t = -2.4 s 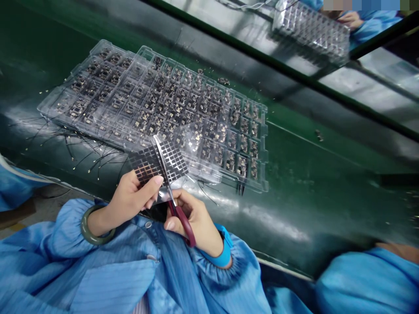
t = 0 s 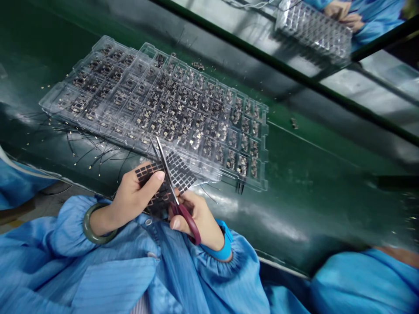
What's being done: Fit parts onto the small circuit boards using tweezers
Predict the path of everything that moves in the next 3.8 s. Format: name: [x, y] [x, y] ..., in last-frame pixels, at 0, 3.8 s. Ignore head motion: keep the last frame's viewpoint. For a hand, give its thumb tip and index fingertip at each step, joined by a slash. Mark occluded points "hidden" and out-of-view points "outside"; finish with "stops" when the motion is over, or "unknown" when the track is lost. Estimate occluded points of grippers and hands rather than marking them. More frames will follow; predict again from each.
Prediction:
red-handled scissors: [174, 195] [305, 210]
clear sheet of black adhesive pads: [162, 179] [171, 173]
black tweezers: [240, 186] [253, 191]
left hand: [163, 171]/[154, 187] [312, 289]/[297, 277]
right hand: [170, 228]/[167, 203] [339, 291]/[315, 287]

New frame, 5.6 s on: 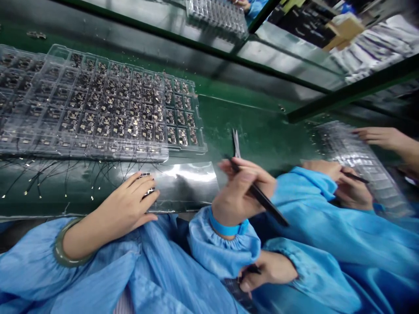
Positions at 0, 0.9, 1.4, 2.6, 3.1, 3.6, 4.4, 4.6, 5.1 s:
black tweezers: hidden [174, 164] [174, 166] [176, 164] [174, 163] [174, 164] [176, 165] [175, 164] [198, 161]
left hand: [156, 212]/[158, 194] [150, 212]/[154, 193] [150, 212]/[154, 192] [150, 212]/[154, 192] [149, 211]/[154, 192] [149, 210]/[153, 191] [149, 211]/[154, 191] [149, 211]/[155, 192] [131, 194]/[134, 178]

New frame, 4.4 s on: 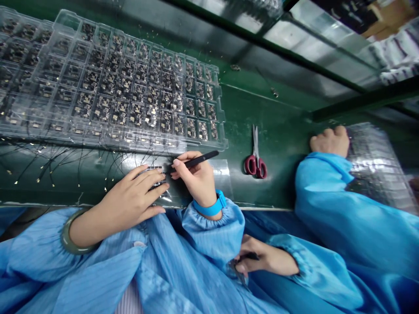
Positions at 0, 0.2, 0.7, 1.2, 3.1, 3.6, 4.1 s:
clear sheet of black adhesive pads: [156, 178] [157, 179] [157, 182] [158, 188] stops
black tweezers: [194, 161] [194, 161] [221, 160] [224, 163] [208, 169] [223, 166] [230, 168]
left hand: [162, 206]/[168, 187] [163, 207]/[169, 188] [149, 192]/[153, 174] [8, 61]/[16, 62] outside unknown
right hand: [173, 160]/[179, 159] [174, 159]/[178, 160] [205, 151]/[208, 151] [201, 156]/[209, 153] [196, 159]/[194, 158] [214, 154]/[210, 155] [230, 158]/[210, 164]

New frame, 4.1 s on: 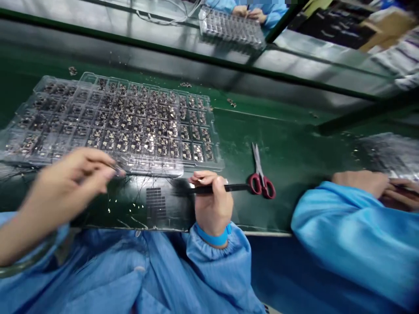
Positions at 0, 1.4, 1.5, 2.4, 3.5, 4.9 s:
black tweezers: [219, 188] [196, 190] [197, 191] [195, 183] [198, 194] [198, 196]
small circuit board with wire: [118, 169] [165, 185] [166, 185] [166, 201] [166, 204] [166, 205]
left hand: [106, 172]/[106, 162] [155, 181]/[157, 187] [156, 182]/[156, 187] [158, 190]/[156, 198] [157, 193]/[154, 201] [158, 194]/[154, 202]
right hand: [219, 179]/[201, 185] [175, 179]/[172, 184] [175, 181]/[172, 185] [198, 171]/[201, 175] [195, 185]/[198, 187] [191, 188]/[194, 191]

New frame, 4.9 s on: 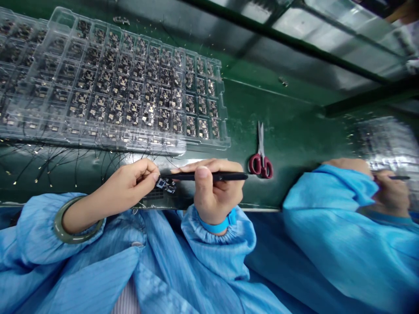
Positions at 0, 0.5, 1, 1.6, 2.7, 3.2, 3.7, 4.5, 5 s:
black tweezers: [206, 176] [203, 185] [230, 187] [189, 187] [194, 225] [187, 221] outside [75, 67] [74, 65]
small circuit board with wire: [166, 185] [166, 184] [168, 182] [158, 177] [169, 189] [156, 204] hidden hidden hidden
left hand: [157, 174]/[153, 182] [158, 174]/[155, 181] [157, 173]/[155, 180] [152, 169]/[146, 179] [157, 187]/[164, 187] [151, 195]/[155, 200] [77, 129]/[71, 113] [81, 133]/[76, 115] [79, 134]/[76, 117]
right hand: [198, 168]/[203, 171] [187, 175]/[187, 187] [229, 176]/[217, 182] [166, 176]/[164, 177] [172, 199]/[170, 191] [168, 213]/[160, 203] outside [72, 67]/[75, 64] [65, 64]/[80, 67]

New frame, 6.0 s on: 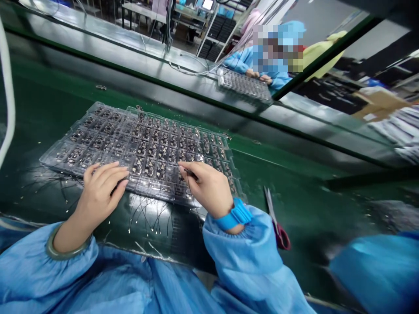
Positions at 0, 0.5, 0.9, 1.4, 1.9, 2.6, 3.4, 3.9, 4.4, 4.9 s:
black tweezers: [191, 174] [189, 170] [175, 170] [202, 180] [211, 197] hidden hidden [240, 233] [232, 232] [217, 227]
small circuit board with wire: hidden hidden [191, 220] [185, 224] [184, 202] hidden hidden hidden hidden hidden
left hand: [123, 182]/[130, 176] [138, 193]/[142, 183] [191, 216]/[190, 218] [182, 205]/[178, 209] [167, 197]/[167, 202] [130, 182]/[130, 171] [90, 147]/[86, 143] [67, 156]/[72, 152] [63, 153]/[67, 150] [62, 155]/[58, 157]
right hand: [184, 171]/[178, 166] [178, 168]/[174, 162] [171, 169]/[164, 158] [189, 177]/[185, 175] [193, 193]/[192, 199] [123, 145]/[128, 150] unknown

